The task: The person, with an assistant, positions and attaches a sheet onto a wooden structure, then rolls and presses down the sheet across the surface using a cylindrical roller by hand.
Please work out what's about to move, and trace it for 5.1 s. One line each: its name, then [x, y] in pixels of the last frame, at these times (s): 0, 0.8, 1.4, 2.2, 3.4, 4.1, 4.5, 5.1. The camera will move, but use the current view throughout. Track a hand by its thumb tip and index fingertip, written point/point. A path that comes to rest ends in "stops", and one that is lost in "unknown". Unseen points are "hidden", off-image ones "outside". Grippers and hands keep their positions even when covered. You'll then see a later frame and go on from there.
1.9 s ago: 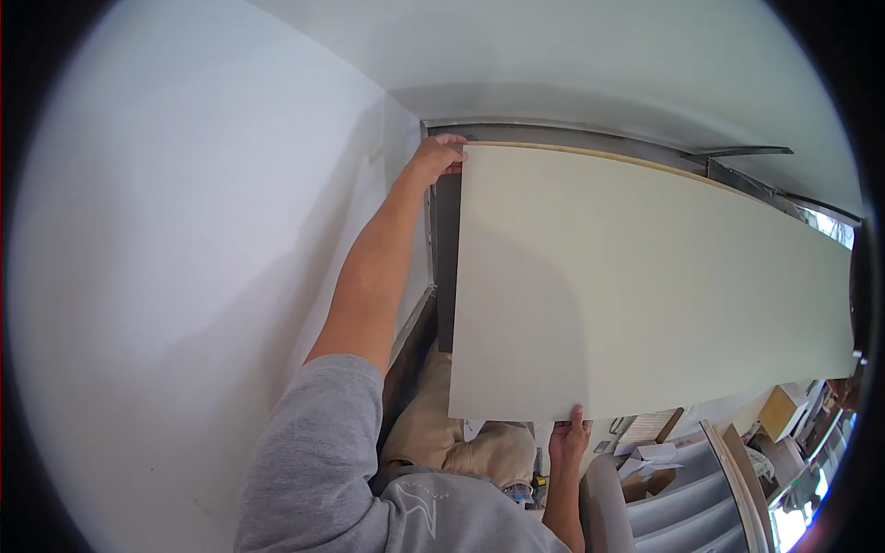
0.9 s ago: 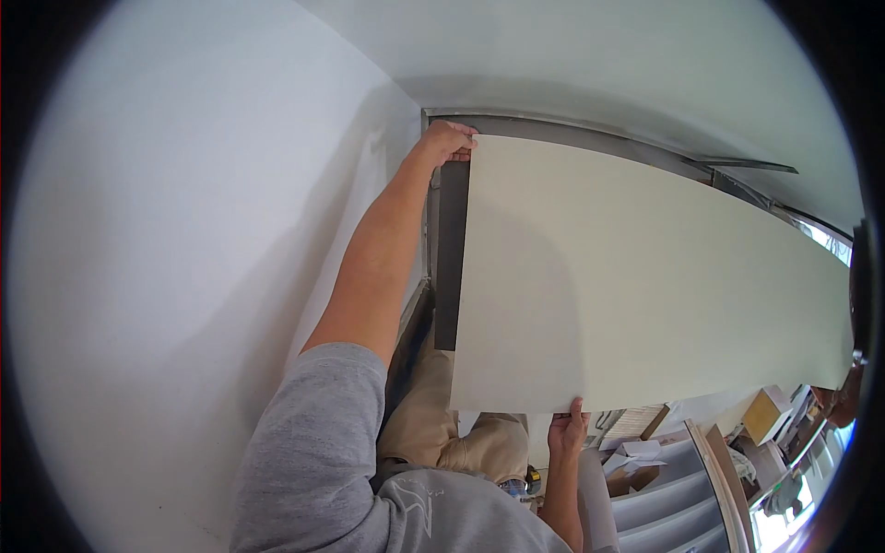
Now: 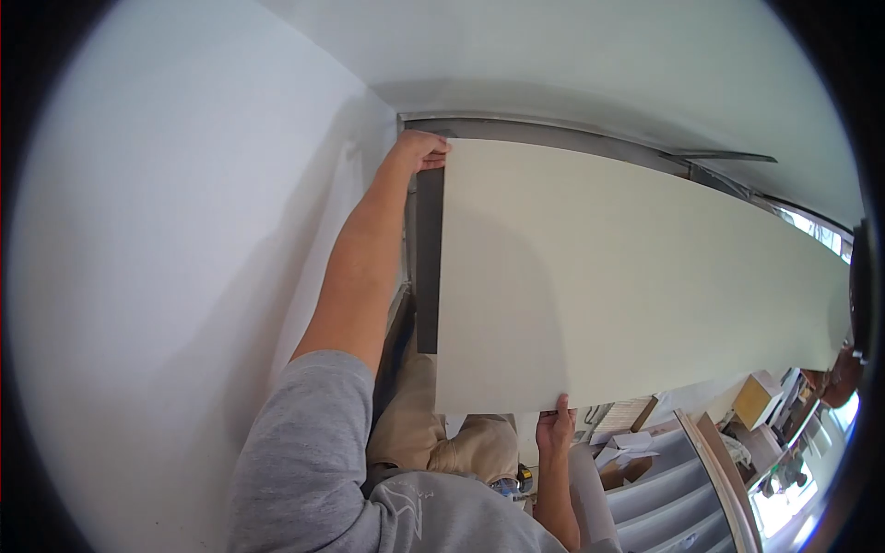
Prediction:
large cream laminate sheet: [629, 270] [675, 295] [672, 302] [651, 289] [646, 281] [660, 295] stops

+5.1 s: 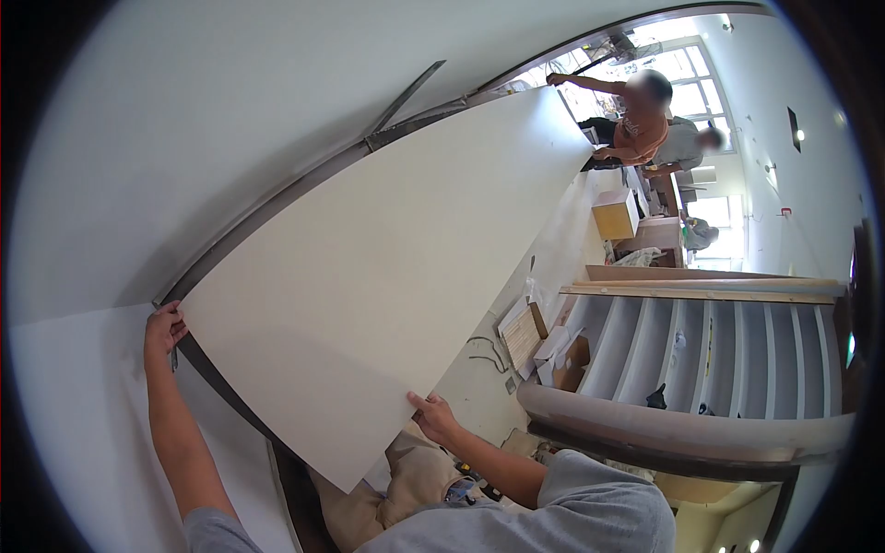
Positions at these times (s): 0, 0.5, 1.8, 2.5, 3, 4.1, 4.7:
large cream laminate sheet: [408, 259] [408, 258] [406, 258] [405, 257] [404, 258] [350, 271] [350, 275]

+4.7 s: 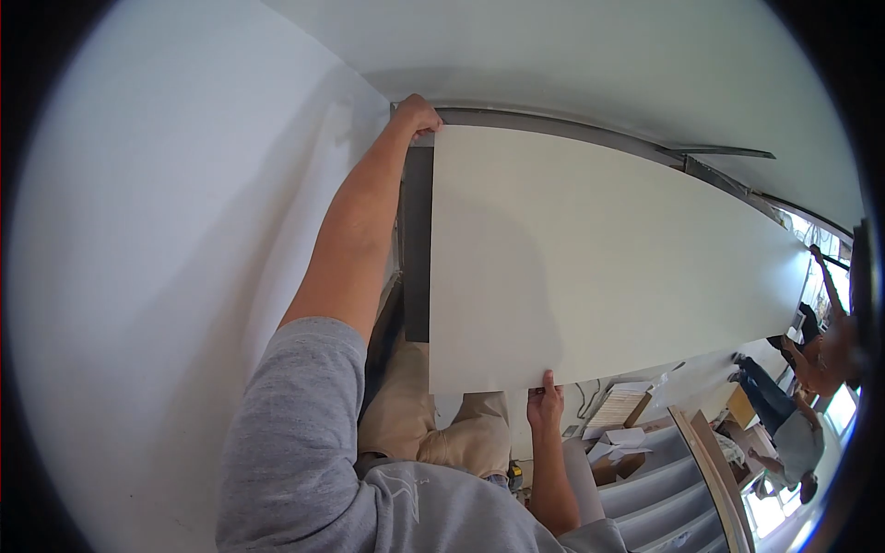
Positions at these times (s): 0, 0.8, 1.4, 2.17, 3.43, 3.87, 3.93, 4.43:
large cream laminate sheet: [619, 259] [613, 275] [562, 302] [541, 348] [653, 300] stops
left hand: [440, 127]/[438, 127] [406, 236]/[383, 227] [415, 360]/[434, 350] [443, 365]/[440, 359] [426, 344]/[420, 336] [421, 333]/[415, 327] stops
right hand: [551, 372]/[552, 364] [544, 367]/[544, 363] [554, 359]/[548, 357] [551, 360]/[546, 356] [528, 358]/[529, 356] [533, 352]/[529, 354] stops

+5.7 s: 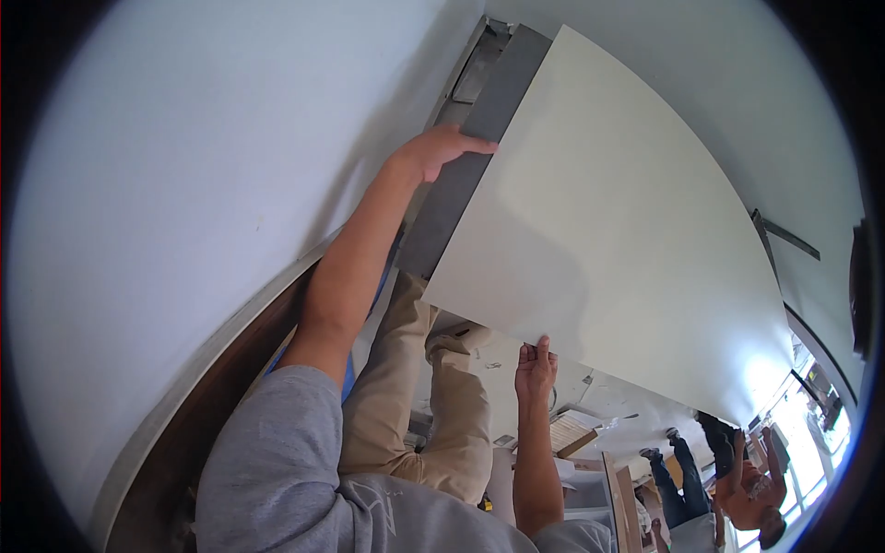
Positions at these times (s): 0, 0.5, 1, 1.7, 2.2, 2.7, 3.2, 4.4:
large cream laminate sheet: [650, 256] [655, 251] [658, 250] [658, 243] [644, 261] [639, 279] [691, 311] [676, 289]
left hand: [497, 141]/[487, 142] [499, 150]/[471, 134] [546, 101]/[527, 70] [560, 35]/[555, 33] [411, 257]/[408, 251] [428, 277]/[426, 271] [422, 270]/[419, 260] [419, 270]/[416, 262]
right hand: [546, 338]/[544, 344] [546, 338]/[545, 341] [546, 338]/[544, 341] [545, 337]/[544, 340] [549, 333]/[545, 339] [550, 333]/[543, 335] [548, 333]/[540, 333] [508, 339]/[497, 344]

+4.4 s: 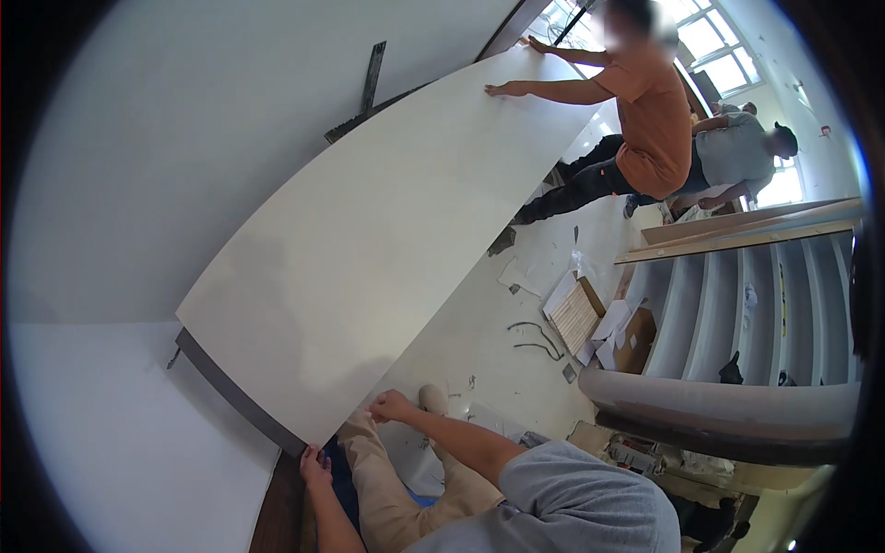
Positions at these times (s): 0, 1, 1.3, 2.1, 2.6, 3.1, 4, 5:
large cream laminate sheet: [387, 228] [373, 235] [367, 230] [375, 223] [370, 224] [406, 205] [407, 211] [387, 265]
left hand: [312, 445]/[310, 443] [322, 447]/[322, 447] [321, 450]/[321, 450] [320, 450]/[320, 451] [318, 453]/[313, 455] [281, 445]/[285, 445] [360, 436]/[365, 435] [285, 452]/[285, 450]
right hand: [365, 406]/[374, 412] [311, 266]/[315, 234] [239, 273]/[237, 242] [270, 256]/[265, 225] [267, 313]/[257, 287] [381, 386]/[367, 359] [524, 370]/[519, 368] [404, 339]/[403, 339]

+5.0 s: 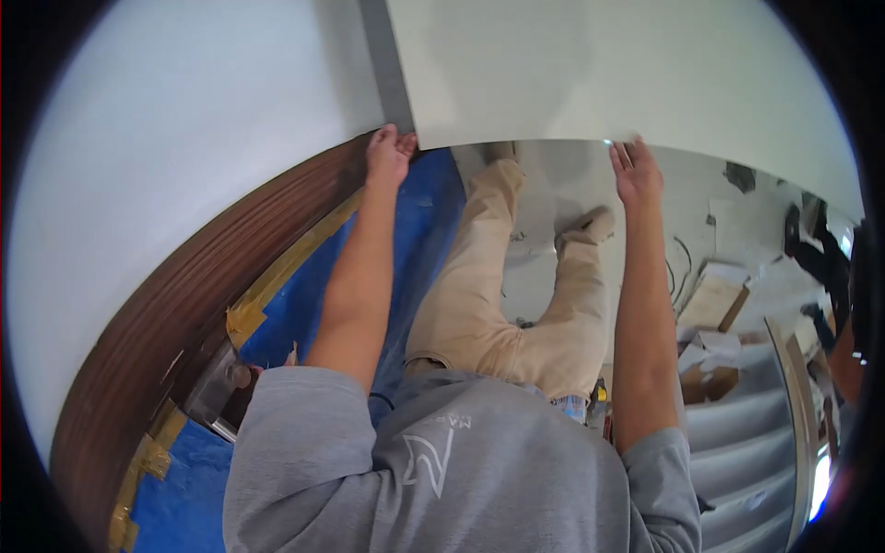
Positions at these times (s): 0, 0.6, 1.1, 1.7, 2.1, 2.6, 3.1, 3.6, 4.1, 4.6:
large cream laminate sheet: [671, 69] [661, 26] [659, 10] [679, 27] [675, 37] [673, 39] [680, 24] [659, 18] [726, 48] [743, 60]
left hand: [391, 125]/[393, 124] [395, 127]/[399, 128] outside outside [514, 60]/[493, 19] [566, 110]/[597, 84] [577, 99]/[615, 77] stops
right hand: [636, 138]/[630, 137] [628, 134]/[630, 142] [631, 133]/[630, 148] [630, 137]/[633, 153] [635, 135]/[635, 145] [664, 146]/[652, 135] [601, 119]/[619, 134] [453, 95]/[449, 97] [470, 82]/[465, 87] [496, 94]/[487, 98]

